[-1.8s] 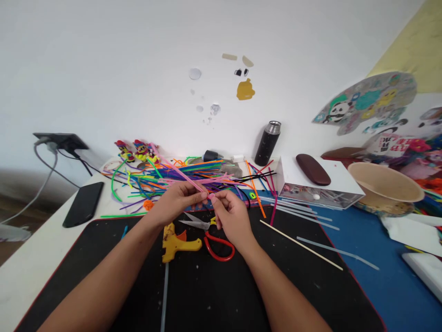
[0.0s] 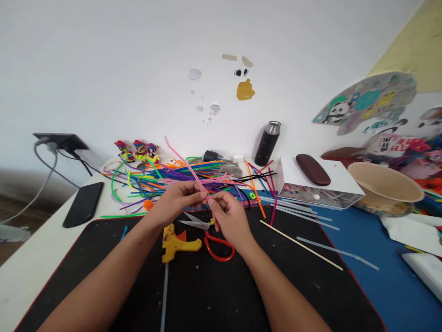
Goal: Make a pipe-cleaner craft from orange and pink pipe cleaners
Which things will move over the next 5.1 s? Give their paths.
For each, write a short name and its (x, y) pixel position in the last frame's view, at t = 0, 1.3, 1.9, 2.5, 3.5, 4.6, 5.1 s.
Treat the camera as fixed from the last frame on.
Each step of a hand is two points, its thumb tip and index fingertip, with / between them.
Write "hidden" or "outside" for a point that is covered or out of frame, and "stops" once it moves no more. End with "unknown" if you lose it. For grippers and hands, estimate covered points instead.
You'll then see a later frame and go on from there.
pink pipe cleaner: (189, 167) (171, 174) (204, 156) (175, 174) (195, 161) (172, 173) (206, 158)

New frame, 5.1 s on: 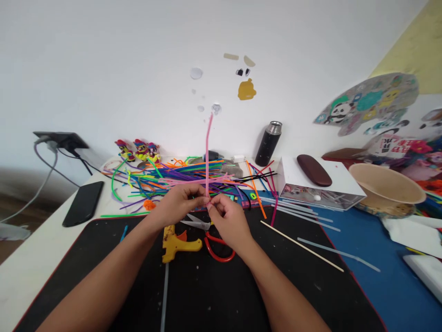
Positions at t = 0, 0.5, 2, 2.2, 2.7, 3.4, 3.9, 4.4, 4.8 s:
pink pipe cleaner: (207, 158) (188, 162) (181, 166) (189, 164) (175, 172) (177, 174) (197, 162) (188, 162) (172, 180)
right hand: (208, 205)/(209, 211) (208, 198)/(210, 204) (207, 207)/(207, 212) (206, 206)/(207, 211) (208, 197)/(211, 203) (209, 199)/(212, 208) (203, 205)/(208, 212) (205, 199)/(209, 206) (211, 196)/(213, 202)

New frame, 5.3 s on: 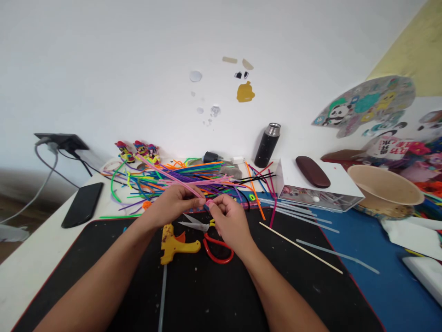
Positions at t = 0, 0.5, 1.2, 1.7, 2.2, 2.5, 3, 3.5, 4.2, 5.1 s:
pink pipe cleaner: (173, 177) (197, 165) (179, 178) (175, 179) (175, 181) (198, 167) (195, 164) (179, 177) (175, 180) (198, 167)

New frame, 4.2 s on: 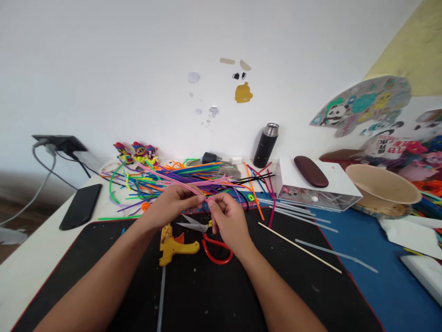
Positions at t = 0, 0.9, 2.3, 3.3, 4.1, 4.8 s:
pink pipe cleaner: (173, 181) (197, 167) (182, 175) (191, 169) (177, 184) (176, 183)
right hand: (207, 198)/(210, 205) (200, 205)/(204, 211) (206, 202)/(207, 209) (203, 202)/(204, 209) (206, 198)/(208, 205) (207, 201)/(208, 209)

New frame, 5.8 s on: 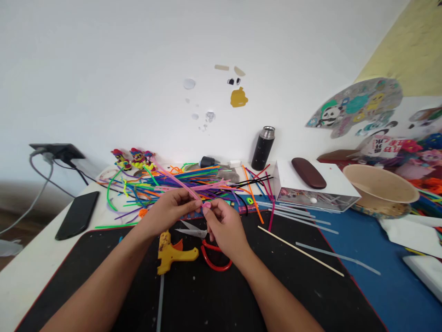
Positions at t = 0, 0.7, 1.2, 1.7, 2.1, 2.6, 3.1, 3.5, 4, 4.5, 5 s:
pink pipe cleaner: (181, 184) (178, 183) (177, 184) (175, 189) (173, 190) (174, 190) stops
left hand: (205, 202)/(200, 208) (205, 202)/(200, 206) (205, 204)/(202, 207) (206, 208)/(201, 209) (205, 206)/(201, 207) (206, 208)/(201, 210) (207, 211)/(202, 211) (210, 211)/(205, 210) (209, 209)/(203, 209) (210, 209)/(205, 210) (210, 205)/(204, 209)

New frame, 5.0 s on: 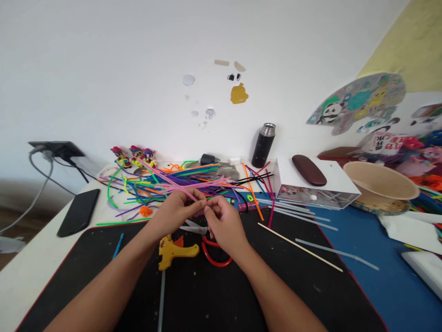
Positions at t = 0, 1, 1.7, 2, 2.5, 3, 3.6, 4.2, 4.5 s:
pink pipe cleaner: (177, 185) (183, 183) (188, 182) (197, 173) (205, 174) (206, 173) (206, 173) (196, 175) (185, 181)

